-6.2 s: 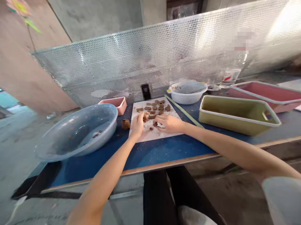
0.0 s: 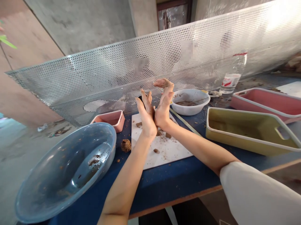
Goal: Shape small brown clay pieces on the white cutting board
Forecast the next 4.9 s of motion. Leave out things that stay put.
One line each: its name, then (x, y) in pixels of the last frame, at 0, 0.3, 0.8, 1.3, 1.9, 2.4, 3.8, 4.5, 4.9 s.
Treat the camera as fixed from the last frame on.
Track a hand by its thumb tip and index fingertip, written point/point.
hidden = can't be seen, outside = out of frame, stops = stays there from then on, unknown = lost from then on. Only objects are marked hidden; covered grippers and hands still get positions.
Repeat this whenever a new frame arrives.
small brown clay piece: (154, 116) (151, 116) (135, 112) (138, 103) (140, 105) (140, 105) (144, 107) stops
left hand: (135, 96)/(145, 88) (130, 97)/(141, 91) (112, 98)/(126, 94) (134, 93)/(134, 103) (142, 100)/(140, 110) (141, 101)/(138, 112) (146, 105)/(144, 112) (146, 105)/(145, 111) (144, 105)/(142, 110)
right hand: (158, 92)/(156, 77) (168, 85)/(158, 75) (132, 119)/(130, 111) (136, 107)/(135, 99) (139, 111)/(140, 105) (140, 113)/(137, 103) (141, 113)/(140, 106) (142, 111)/(145, 104) (141, 113)/(140, 102)

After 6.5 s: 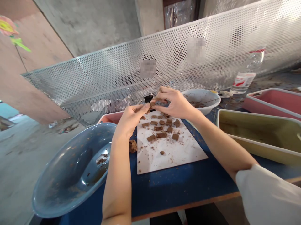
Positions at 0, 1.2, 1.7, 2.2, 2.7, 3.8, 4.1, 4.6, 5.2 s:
small brown clay piece: (152, 105) (152, 105) (151, 105) (162, 124) (184, 154) hidden hidden hidden (180, 155)
left hand: (154, 102)/(151, 112) (152, 104)/(151, 112) (151, 105)/(150, 111) (144, 97)/(150, 106) (222, 179)/(225, 192) (222, 209)/(228, 210) (220, 208)/(226, 210) (219, 206)/(226, 208) (216, 204)/(225, 208)
right hand: (152, 106)/(152, 104) (150, 109)/(150, 108) (150, 105)/(152, 108) (160, 127)/(163, 124) (189, 151)/(189, 153) (163, 144)/(161, 134) (167, 148)/(162, 146) (173, 141)/(170, 137) (169, 131)/(165, 127)

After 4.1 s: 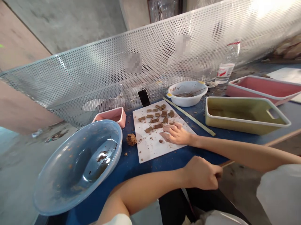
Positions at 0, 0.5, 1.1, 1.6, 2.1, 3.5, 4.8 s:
small brown clay piece: hidden hidden (176, 140) (175, 135) hidden (183, 142) hidden
left hand: (213, 178)/(218, 179) (212, 177)/(218, 177) (210, 176)/(217, 177) (211, 176)/(217, 177) (210, 175)/(217, 177) (170, 144)/(171, 139) (148, 143)/(152, 141)
right hand: (164, 137)/(160, 135) (169, 130)/(166, 126) (165, 120)/(161, 117) (168, 119)/(166, 113) (163, 127)/(158, 119) (181, 144)/(183, 144) (164, 132)/(166, 133)

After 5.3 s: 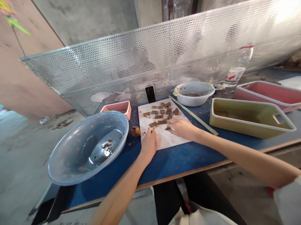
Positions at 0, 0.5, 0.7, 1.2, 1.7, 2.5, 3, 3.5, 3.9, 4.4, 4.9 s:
small brown clay piece: hidden (170, 142) (178, 132) (173, 135) (168, 140) (168, 146) (168, 150) (170, 149) (178, 143) (178, 145) (181, 144)
left hand: (152, 136)/(155, 136) (152, 135)/(155, 135) (152, 136)/(155, 131) (157, 132)/(159, 133) (155, 127)/(169, 127) (165, 131)/(170, 122) (157, 135)/(170, 129) (158, 136)/(170, 133) (175, 143)/(176, 149) (177, 141)/(179, 146) (184, 143)/(184, 143)
right hand: (168, 130)/(169, 131) (168, 142)/(168, 145) (176, 134)/(176, 136) (174, 134)/(173, 140) (169, 137)/(170, 145) (159, 138)/(152, 125) (164, 143)/(163, 135) (170, 151)/(169, 148) (176, 148)/(173, 140) (178, 149)/(175, 143) (182, 148)/(180, 142)

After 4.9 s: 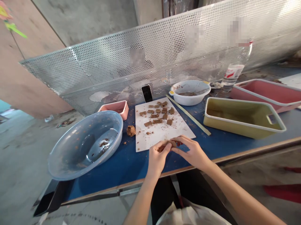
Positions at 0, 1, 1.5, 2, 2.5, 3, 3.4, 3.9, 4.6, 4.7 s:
small brown clay piece: (171, 144) (171, 144) (169, 138) (166, 137) stops
left hand: (173, 143)/(174, 143) (177, 148)/(173, 141) (163, 142)/(167, 140) (171, 139)/(171, 137) stops
right hand: (172, 148)/(171, 142) (175, 142)/(174, 146) (172, 135)/(171, 135) (172, 144)/(168, 137) (173, 142)/(169, 137) (171, 144)/(168, 137) (172, 143)/(169, 137) (172, 142)/(169, 137) (175, 140)/(172, 139) (174, 141)/(171, 139)

